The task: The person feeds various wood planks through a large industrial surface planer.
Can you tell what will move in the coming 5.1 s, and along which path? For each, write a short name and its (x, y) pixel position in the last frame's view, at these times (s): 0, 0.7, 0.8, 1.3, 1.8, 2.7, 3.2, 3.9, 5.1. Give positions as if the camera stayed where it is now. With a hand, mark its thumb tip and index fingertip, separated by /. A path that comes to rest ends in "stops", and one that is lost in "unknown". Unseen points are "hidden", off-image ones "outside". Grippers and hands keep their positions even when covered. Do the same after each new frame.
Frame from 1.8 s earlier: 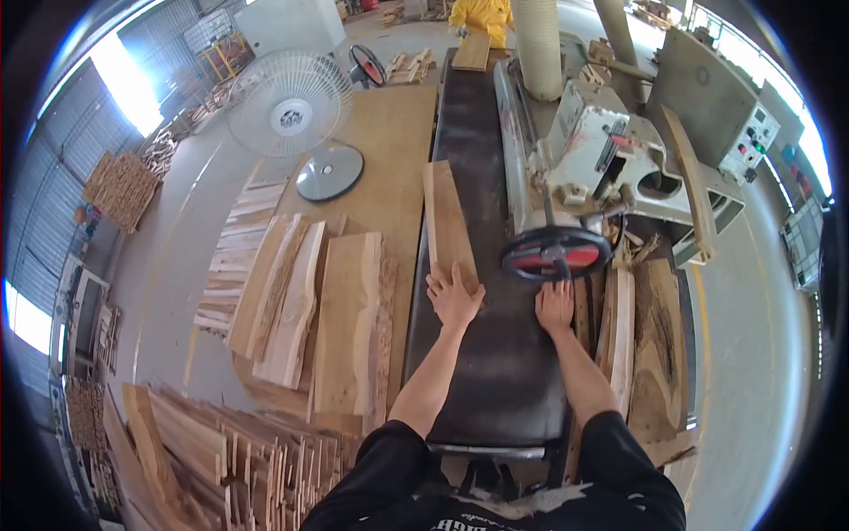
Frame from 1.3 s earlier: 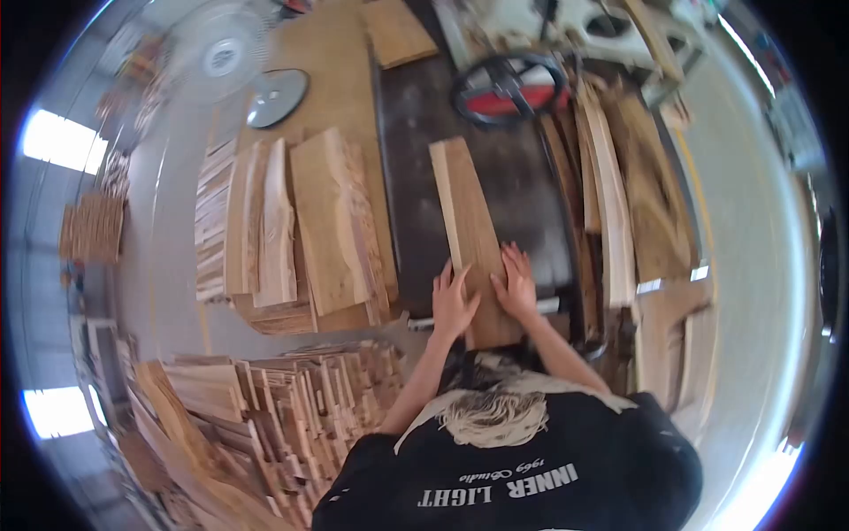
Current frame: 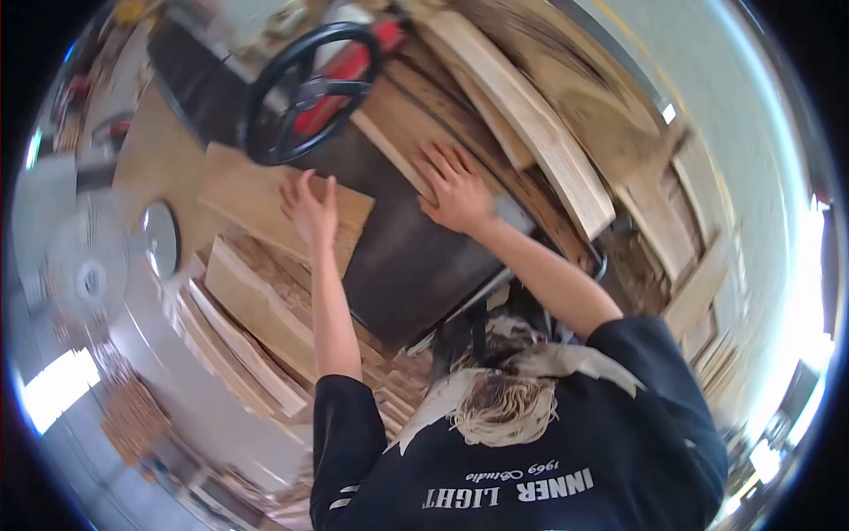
long narrow brown plank: (414, 135) (372, 140) (369, 135) (357, 125) hidden hidden hidden hidden hidden
golden plank with splintered edge: (283, 206) (326, 276) (356, 301) (391, 294) (413, 254) (368, 163) (369, 156) (350, 131) hidden
tan plank with wavy pale edge: (259, 303) (259, 303) (259, 303) (259, 303) (259, 303) (259, 303) (259, 303) (279, 318) (370, 293)
left hand: (331, 180)/(310, 172) (466, 244)/(426, 215) (467, 274)/(422, 246) (438, 275)/(383, 268) (463, 247)/(412, 230) (388, 152)/(320, 160) (382, 201)/(319, 196) (319, 344)/(295, 362) (494, 346)/(456, 323)
right hand: (424, 198)/(419, 157) (374, 145)/(364, 114) (388, 155)/(375, 126) (477, 257)/(469, 233) (500, 268)/(487, 242) (432, 179)/(420, 163) (400, 145)/(382, 118) (449, 214)/(441, 183) (478, 319)/(458, 295)

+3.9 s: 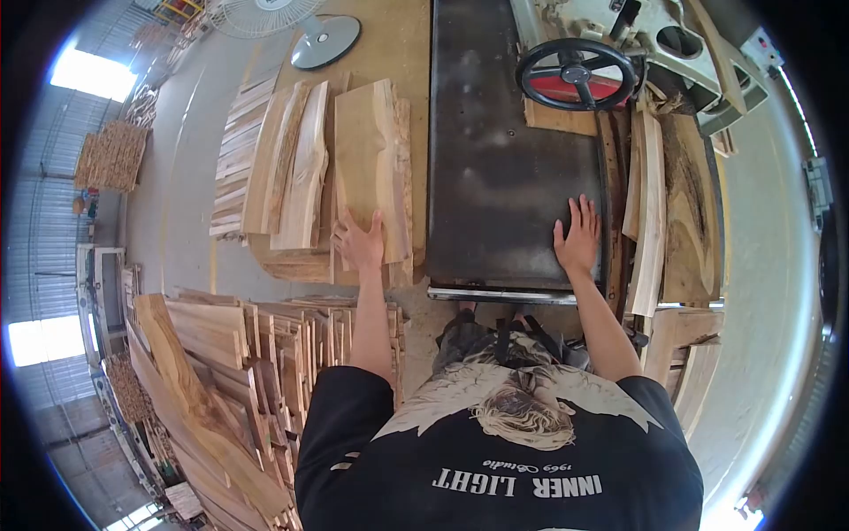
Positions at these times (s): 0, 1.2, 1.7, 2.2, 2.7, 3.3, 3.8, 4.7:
tan plank with wavy pale edge: (367, 170) (504, 200) (559, 229) (578, 198) (571, 152) (564, 138) (559, 124) hidden
wide reddish-brown plank: (403, 192) (403, 192) (403, 192) (403, 192) (403, 192) (403, 192) (379, 191) (382, 193)
left hand: (379, 215)/(342, 210) (540, 317)/(535, 274) (565, 276)/(559, 242) (581, 230)/(574, 196) (566, 162)/(558, 140) (404, 192)/(392, 181) (358, 235)/(330, 235) (356, 232)/(327, 235)
right hand: (562, 222)/(575, 200) (556, 281)/(537, 266) (569, 322)/(558, 312) (575, 293)/(575, 290) (568, 197)/(580, 180) (553, 155)/(569, 133) (543, 196)/(556, 167) (541, 223)/(554, 198)

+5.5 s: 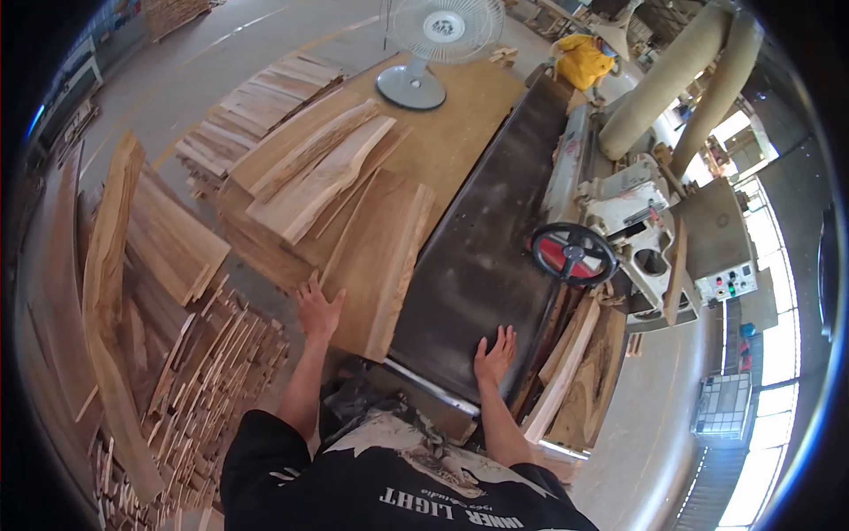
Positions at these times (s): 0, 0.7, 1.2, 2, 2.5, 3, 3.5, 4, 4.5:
wide reddish-brown plank: (375, 263) (442, 279) (459, 332) (502, 331) (516, 307) (517, 304) (520, 301) (525, 293) (517, 278)
left hand: (339, 292)/(314, 269) (434, 340)/(421, 289) (433, 377)/(436, 333) (472, 369)/(492, 337) (507, 317)/(511, 281) (508, 312)/(509, 275) (506, 316)/(507, 283) (541, 262)/(531, 234) (539, 243)/(521, 212)
right hand: (484, 339)/(503, 326) (481, 331)/(448, 318) (454, 396)/(449, 391) (484, 372)/(511, 365) (508, 326)/(530, 321) (510, 325)/(530, 320) (515, 328)/(530, 328) (527, 305)/(534, 303) (537, 276)/(542, 275)

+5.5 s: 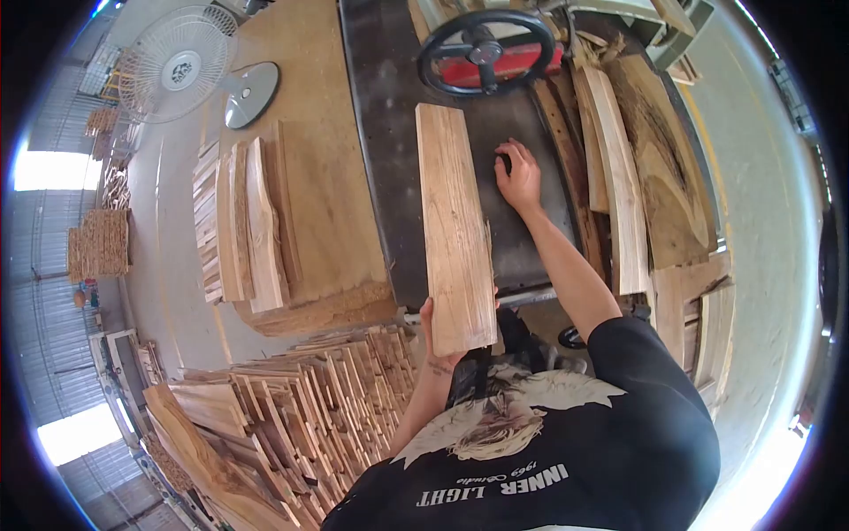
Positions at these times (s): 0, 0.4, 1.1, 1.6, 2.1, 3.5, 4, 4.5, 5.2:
golden plank with splintered edge: (455, 228) (511, 221) (543, 186) (531, 146) (516, 123) hidden hidden hidden hidden
tan plank with wavy pale edge: hidden hidden (416, 30) (416, 30) (426, 146) (554, 168) (535, 133) (520, 115) (508, 104)
left hand: (434, 298)/(477, 272) (520, 309)/(477, 267) (542, 278)/(531, 240) (461, 167)/(443, 141) (428, 232)/(418, 204) (532, 266)/(535, 247) (515, 201)/(518, 184) (392, 302)/(395, 314) (431, 375)/(435, 374)
right hand: (498, 159)/(500, 150) (541, 208)/(541, 185) (552, 280)/(559, 250) (532, 204)/(536, 185) (515, 144)/(520, 132) (533, 275)/(542, 245) (525, 196)/(534, 178) (511, 151)/(516, 135) (524, 172)/(527, 157)

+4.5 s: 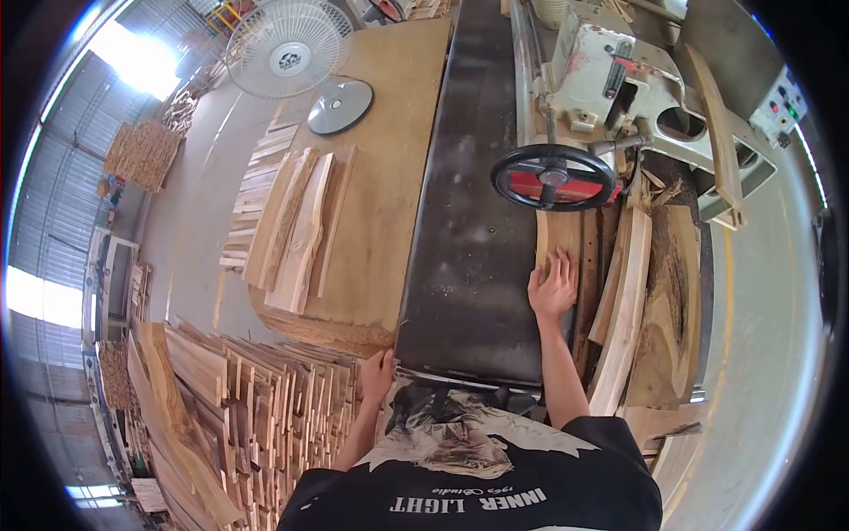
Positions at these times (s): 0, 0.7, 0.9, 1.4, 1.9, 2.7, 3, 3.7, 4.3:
tan plank with rough bark edge: (280, 219) (280, 219) (280, 219) (280, 219) (280, 219) (288, 215) (297, 224) (470, 325) (495, 333)
left hand: (392, 352)/(390, 362) (399, 423)/(402, 423) (408, 399)/(402, 401) (349, 305)/(347, 306) (290, 265)/(271, 259) (273, 213)/(258, 218) (287, 219)/(271, 226) (502, 278)/(502, 263) (489, 369)/(489, 336)
right hand: (541, 267)/(552, 254) (545, 288)/(553, 276) (541, 312)/(548, 300) (536, 322)/(545, 310) (534, 331)/(545, 316) (531, 331)/(543, 315) (533, 331)/(546, 316) (507, 351)/(532, 334) (498, 400)/(516, 383)

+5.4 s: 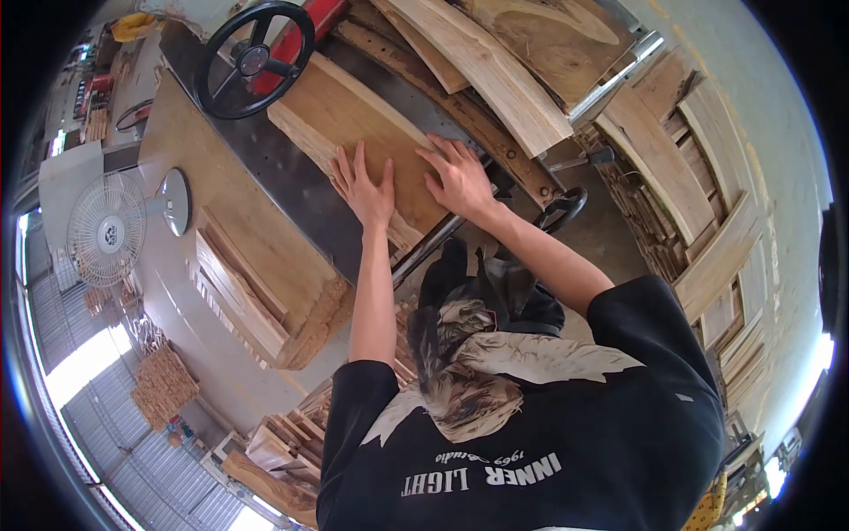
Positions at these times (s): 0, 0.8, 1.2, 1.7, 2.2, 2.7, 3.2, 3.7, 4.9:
tan plank with rough bark edge: (361, 146) (328, 104) (322, 111) (162, 117) (162, 117) (162, 117) (162, 117) (162, 117) hidden
slim golden wood strip: hidden hidden hidden hidden hidden (97, 112) (97, 112) (217, 187) (367, 81)
left hand: (391, 161)/(360, 141) (333, 107)/(288, 102) (282, 119)/(267, 110) unknown
right hand: (430, 177)/(422, 151) (366, 116)/(361, 100) (338, 101)/(341, 88) unknown

